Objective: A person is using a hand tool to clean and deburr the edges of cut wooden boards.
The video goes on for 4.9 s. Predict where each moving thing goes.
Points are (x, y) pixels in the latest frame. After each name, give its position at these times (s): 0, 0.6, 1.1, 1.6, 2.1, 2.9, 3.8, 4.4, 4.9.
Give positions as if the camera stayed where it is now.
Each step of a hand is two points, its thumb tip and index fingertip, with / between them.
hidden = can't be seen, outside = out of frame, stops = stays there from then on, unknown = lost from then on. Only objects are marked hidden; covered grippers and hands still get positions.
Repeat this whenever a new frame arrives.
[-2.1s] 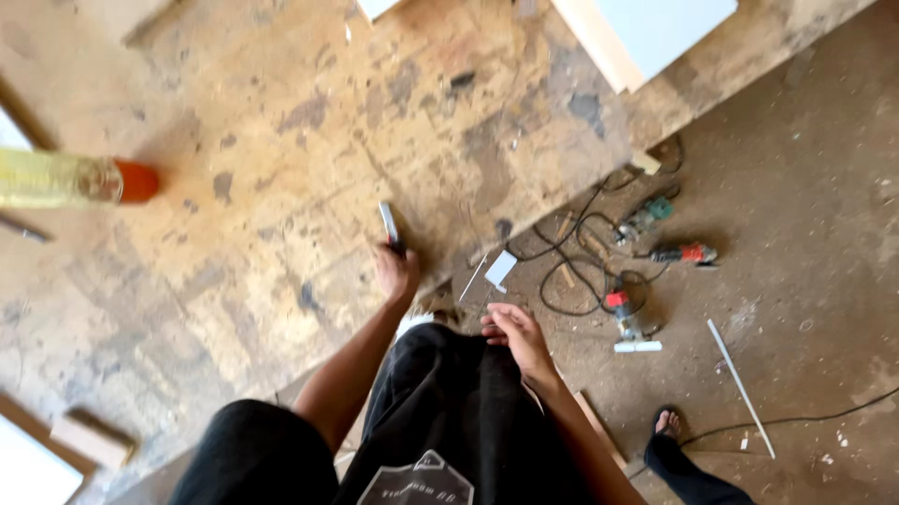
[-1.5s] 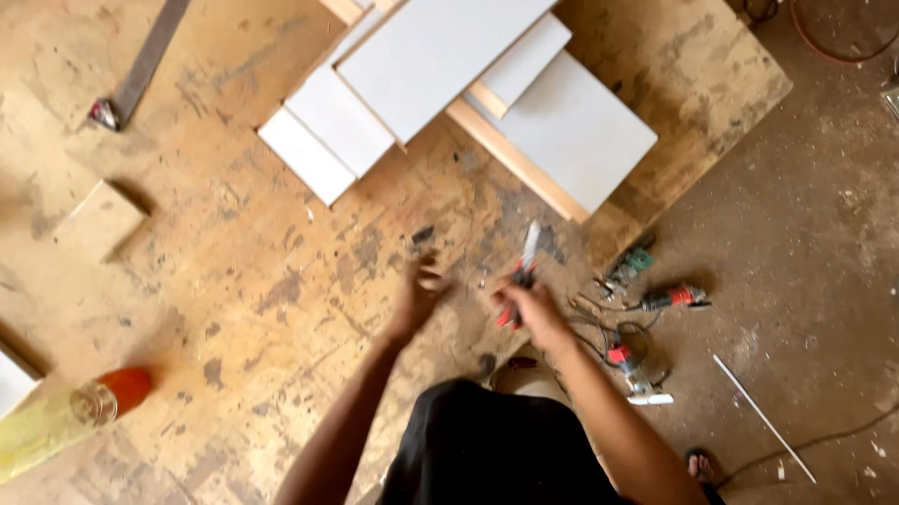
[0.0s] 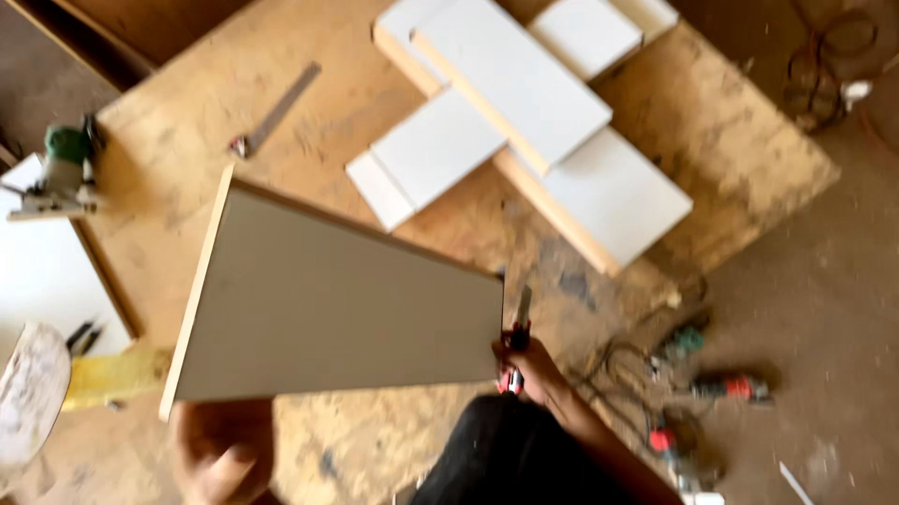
red and black utility knife: (518, 337) (468, 387) (474, 404) (471, 379) (478, 353) (468, 355) (467, 351) stops
white laminated board with wood edging: (330, 302) (401, 395) (416, 423) (408, 426) (439, 374) (430, 362) (436, 363) stops
left hand: (240, 454)/(206, 364) outside outside/(353, 492) (420, 395)/(389, 331) (433, 391)/(410, 386) (433, 395)/(404, 393) (438, 396)/(413, 392) (438, 394)/(413, 389) (442, 395)/(419, 393)
right hand: (498, 362)/(507, 358) (450, 384)/(454, 381) (449, 395)/(460, 363) (443, 389)/(448, 350) (485, 368)/(486, 366) (481, 378)/(476, 352) (478, 364)/(472, 365) (474, 360)/(464, 357) (471, 360)/(464, 343)

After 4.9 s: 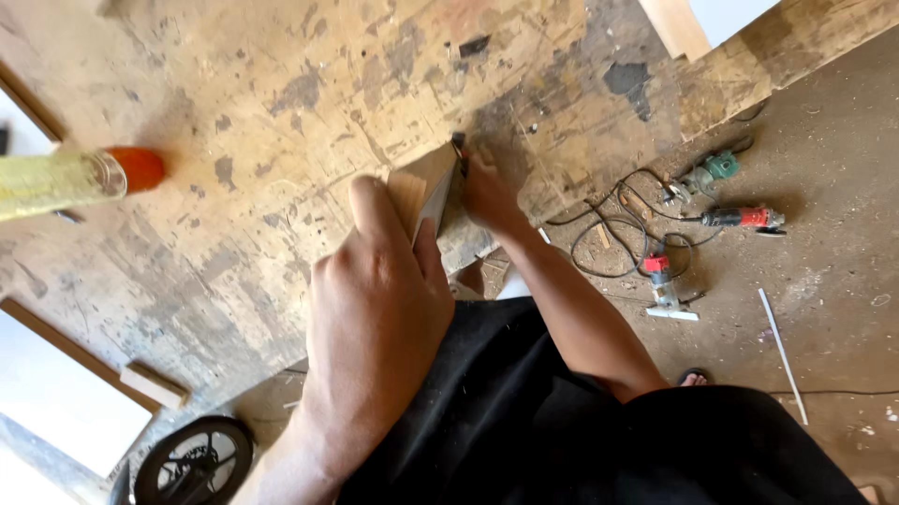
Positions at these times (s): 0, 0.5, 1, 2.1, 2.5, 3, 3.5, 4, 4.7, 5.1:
red and black utility knife: (462, 160) (464, 160) (467, 161) (605, 110) (339, 282) (182, 232) (347, 128) (234, 187) (462, 205) (462, 207)
white laminated board with wood edging: (421, 187) (423, 188) (425, 183) (305, 274) (343, 367) (283, 173) (353, 133) (312, 250) (349, 214) (362, 204)
left hand: (429, 227)/(393, 225) (426, 225)/(390, 221) (428, 224)/(394, 223) (133, 350)/(103, 323) (276, 281)/(272, 285) (368, 216)/(355, 183) (432, 199)/(384, 177) (295, 182)/(220, 115) (252, 198)/(279, 190) (259, 180)/(278, 182)
right hand: (472, 176)/(465, 153) (475, 175)/(469, 140) (476, 182)/(469, 182) (518, 196)/(564, 126) (376, 339)/(316, 293) (220, 295)/(78, 255) (348, 217)/(354, 184) (208, 279)/(224, 205) (458, 220)/(465, 212) (463, 225)/(471, 211)

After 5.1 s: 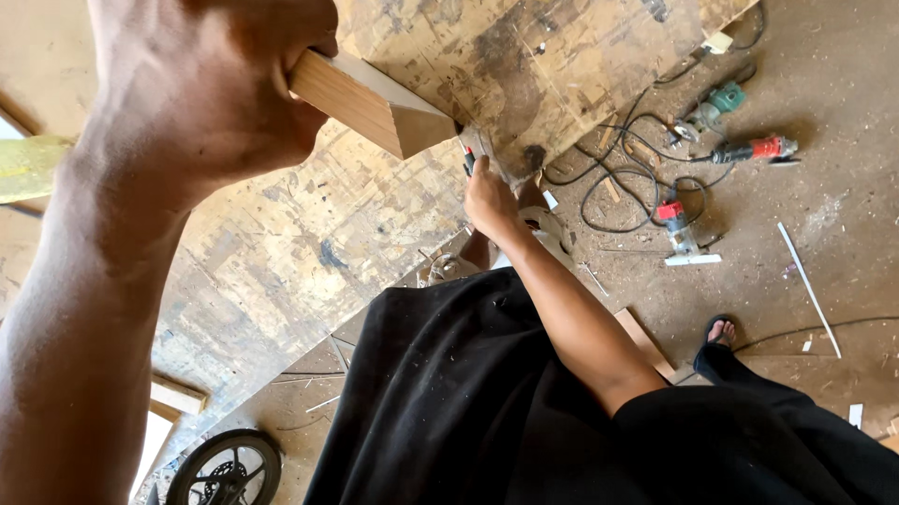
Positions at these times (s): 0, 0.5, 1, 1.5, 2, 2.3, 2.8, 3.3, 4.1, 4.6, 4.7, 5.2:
red and black utility knife: (469, 160) (477, 173) (482, 177) (475, 171) (472, 165) (477, 175) (476, 165) (468, 183) (466, 193) (478, 188) (500, 198) (471, 164)
white laminated board with wood edging: (377, 109) (376, 109) (383, 80) (378, 97) (381, 100) (377, 109) (376, 86) (403, 113) (376, 137) (367, 140) (353, 152) (325, 253)
left hand: (257, 89)/(279, 83) (264, 78)/(273, 77) (284, 30)/(299, 29) (271, 68)/(283, 81) (268, 50)/(283, 64) (283, 30)/(300, 58) (269, 52)/(290, 59) (311, 43)/(322, 78) (279, 113)/(293, 126) (291, 62)/(278, 122) (276, 95)/(285, 147) (319, 378)/(335, 390)
right hand: (474, 178)/(479, 164) (475, 192)/(479, 188) (478, 196)/(480, 198) (472, 192)/(478, 186) (474, 184)/(476, 181) (476, 187)/(481, 188) (477, 188)/(480, 186) (465, 197)/(471, 195) (466, 209)/(469, 204) (477, 202)/(483, 196) (489, 210)/(495, 208) (431, 159)/(441, 166)

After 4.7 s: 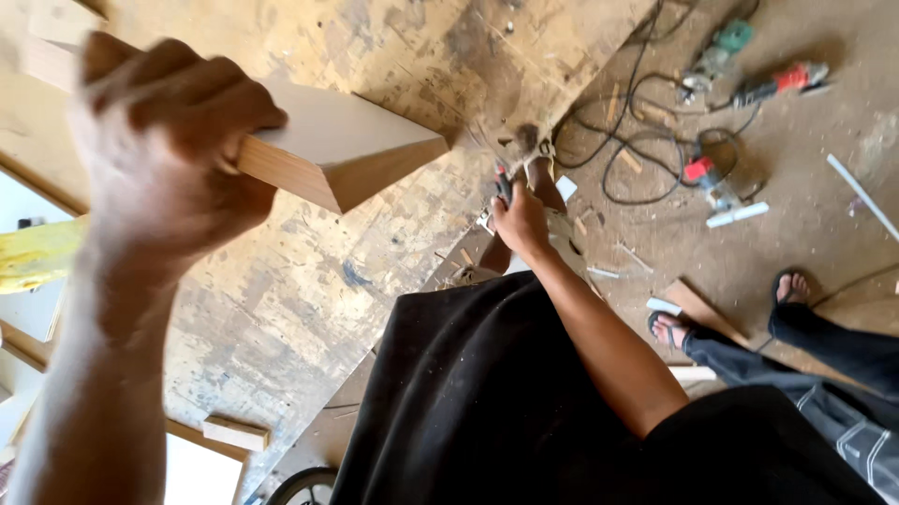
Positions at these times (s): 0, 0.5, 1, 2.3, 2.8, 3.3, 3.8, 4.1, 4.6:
red and black utility knife: (503, 182) (453, 144) (417, 136) (412, 172) (427, 173) (435, 183) (428, 172) (433, 180) (430, 188)
white laminated board with wood edging: (323, 143) (324, 252) (293, 245) (231, 227) (225, 223) (239, 224) stops
left hand: (240, 102)/(257, 149) (333, 370)/(348, 378) (273, 390)/(253, 361) (247, 238)/(191, 225) (231, 231)/(191, 231) (235, 234)/(190, 234) (243, 229)/(200, 227) (248, 235)/(192, 229) (255, 230)/(203, 233)
right hand: (495, 196)/(500, 193) (413, 146)/(426, 153) (393, 142)/(405, 164) (414, 186)/(424, 183) (440, 194)/(443, 183) (441, 198)/(445, 188) (440, 195)/(442, 186) (438, 198)/(438, 184) (445, 203)/(442, 193)

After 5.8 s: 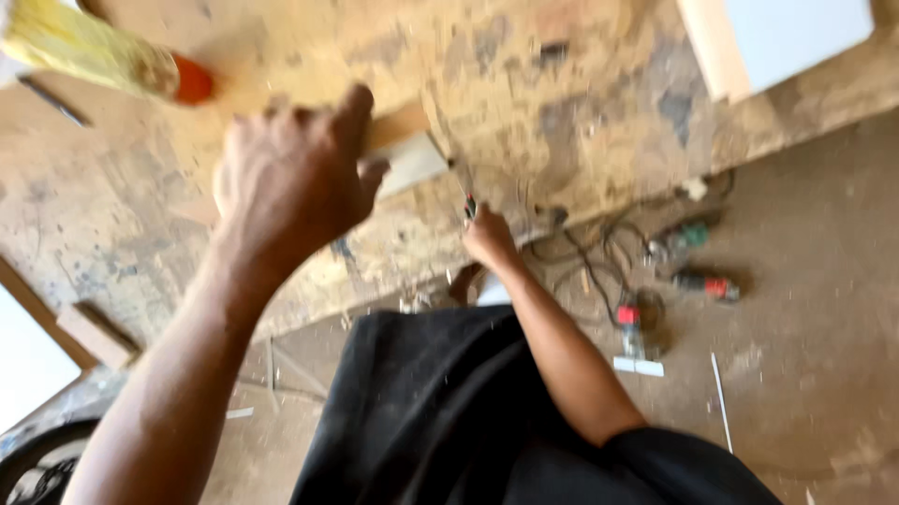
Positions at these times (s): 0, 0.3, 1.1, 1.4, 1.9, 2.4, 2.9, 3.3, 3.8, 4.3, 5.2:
red and black utility knife: (471, 208) (466, 212) (470, 203) (465, 216) (476, 234) (474, 240) (472, 239) (548, 231) (566, 287) (552, 284) (674, 215)
white laminated board with wood edging: (379, 157) (388, 166) (382, 167) (378, 173) (391, 194) (394, 195) (401, 199) (360, 236) (327, 250) (360, 230) (401, 172)
left hand: (384, 166)/(352, 139) (385, 177)/(348, 147) (382, 167)/(349, 137) (380, 174)/(343, 155) (383, 193)/(351, 171) (386, 204)/(355, 173) (388, 203)/(357, 183) (339, 221)/(284, 154) (187, 128)/(180, 95) (224, 119)/(225, 85) outside
right hand: (471, 227)/(476, 224) (463, 227)/(470, 220) (468, 222)/(472, 223) (465, 235)/(469, 229) (471, 248)/(477, 242) (480, 251)/(483, 246) (477, 255)/(478, 253) (525, 239)/(528, 240) (557, 324)/(543, 311) (551, 325)/(553, 315) (620, 244)/(651, 248)

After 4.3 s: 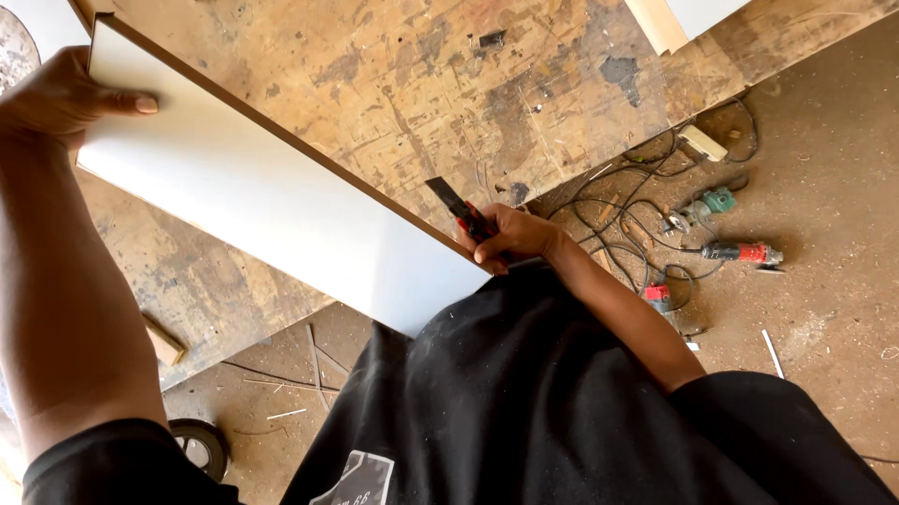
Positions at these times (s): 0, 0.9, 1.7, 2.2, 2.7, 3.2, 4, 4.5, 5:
red and black utility knife: (472, 223) (556, 133) outside (342, 18) (370, 80) (392, 91) (442, 183) (447, 189) (451, 193)
white laminated board with wood edging: (281, 189) (258, 119) (384, 123) (272, 128) (296, 146) (282, 136) (305, 152) (303, 148) (304, 144)
left hand: (160, 111)/(163, 85) outside (440, 219)/(361, 130) (295, 173)/(262, 141) (295, 182)/(264, 157) (315, 137)/(268, 97) (302, 160)/(277, 152) (298, 158)/(278, 153) (314, 139)/(283, 149)
right hand: (473, 261)/(480, 253) (512, 170)/(547, 171) (392, 38)/outside (305, 90)/(339, 58) (336, 119)/(364, 110) (374, 121)/(387, 113) (436, 184)/(446, 197) (441, 190)/(449, 206) (444, 190)/(453, 209)

